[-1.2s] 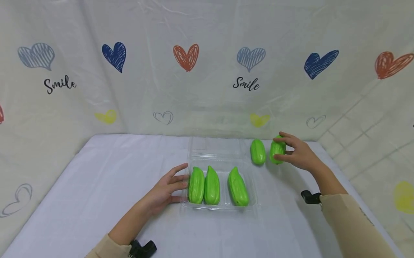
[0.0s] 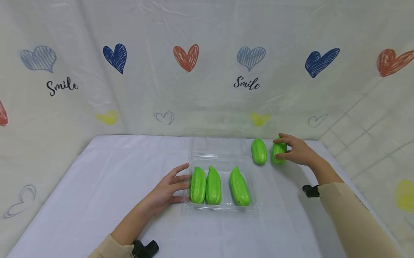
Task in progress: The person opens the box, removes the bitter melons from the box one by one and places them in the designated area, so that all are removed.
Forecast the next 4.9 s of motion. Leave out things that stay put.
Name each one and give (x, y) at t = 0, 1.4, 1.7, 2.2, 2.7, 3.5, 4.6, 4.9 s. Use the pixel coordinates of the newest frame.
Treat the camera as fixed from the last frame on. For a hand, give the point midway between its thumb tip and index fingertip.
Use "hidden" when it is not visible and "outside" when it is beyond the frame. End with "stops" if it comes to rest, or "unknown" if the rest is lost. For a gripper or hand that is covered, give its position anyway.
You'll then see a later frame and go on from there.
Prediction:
right hand: (280, 150) (277, 152) (276, 149) (275, 145) (262, 144) (245, 150) (233, 165) (230, 169)

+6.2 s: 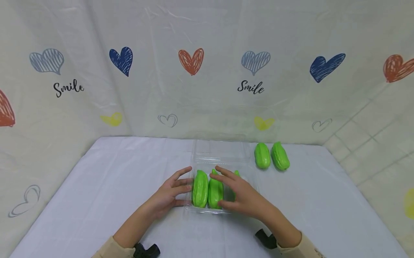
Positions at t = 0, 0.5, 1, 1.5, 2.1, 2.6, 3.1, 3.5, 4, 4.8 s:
green bitter melon: (215, 191) (215, 191) (216, 190) (216, 189) (218, 186) (220, 183) (229, 171) (241, 165) (251, 158) (263, 153)
right hand: (219, 190) (214, 194) (215, 199) (217, 198) (219, 199) (222, 196) (231, 186) (241, 178) (252, 171) (265, 163)

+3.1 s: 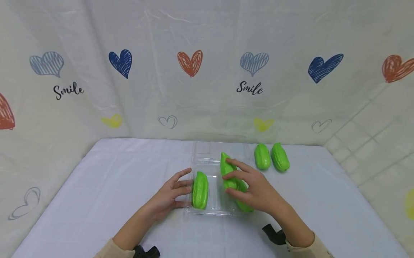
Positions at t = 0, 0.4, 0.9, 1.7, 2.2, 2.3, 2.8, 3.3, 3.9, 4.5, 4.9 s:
green bitter melon: (228, 172) (240, 166) (250, 159) (262, 154) (268, 151) (271, 151) (278, 150) (286, 149) (294, 150) (300, 151) (304, 152)
right hand: (231, 187) (240, 179) (251, 171) (264, 164) (270, 161) (272, 160) (279, 158) (286, 156) (293, 156) (300, 155) (306, 155)

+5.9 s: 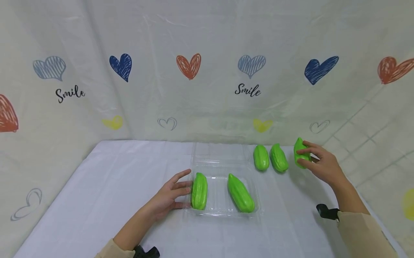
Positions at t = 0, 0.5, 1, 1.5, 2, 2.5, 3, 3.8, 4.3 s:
right hand: (304, 157) (303, 157) (302, 161) (299, 163) (298, 162) (300, 159) (296, 152) (268, 154) (257, 157)

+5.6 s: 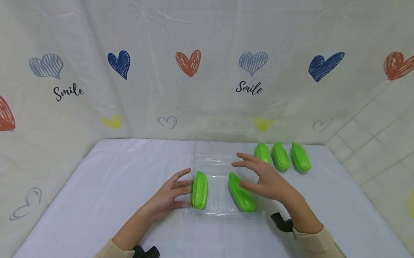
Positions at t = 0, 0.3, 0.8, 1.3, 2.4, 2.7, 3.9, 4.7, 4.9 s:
green bitter melon: (241, 193) (241, 193) (241, 193) (241, 193) (239, 194) (238, 194) (239, 189) (250, 180) (253, 179)
right hand: (241, 175) (238, 180) (237, 185) (237, 190) (235, 196) (234, 197) (236, 190) (247, 181) (249, 180)

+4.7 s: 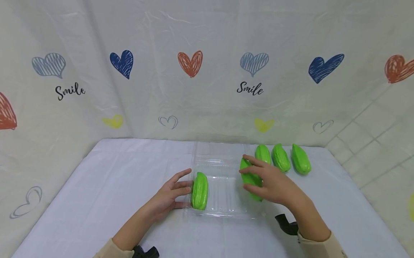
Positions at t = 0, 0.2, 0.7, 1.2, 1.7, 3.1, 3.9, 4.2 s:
green bitter melon: (251, 180) (253, 179) (258, 177) (271, 181) (276, 184) (282, 186) (280, 185) (279, 185)
right hand: (248, 181) (250, 180) (254, 178) (267, 180) (272, 183) (279, 184) stops

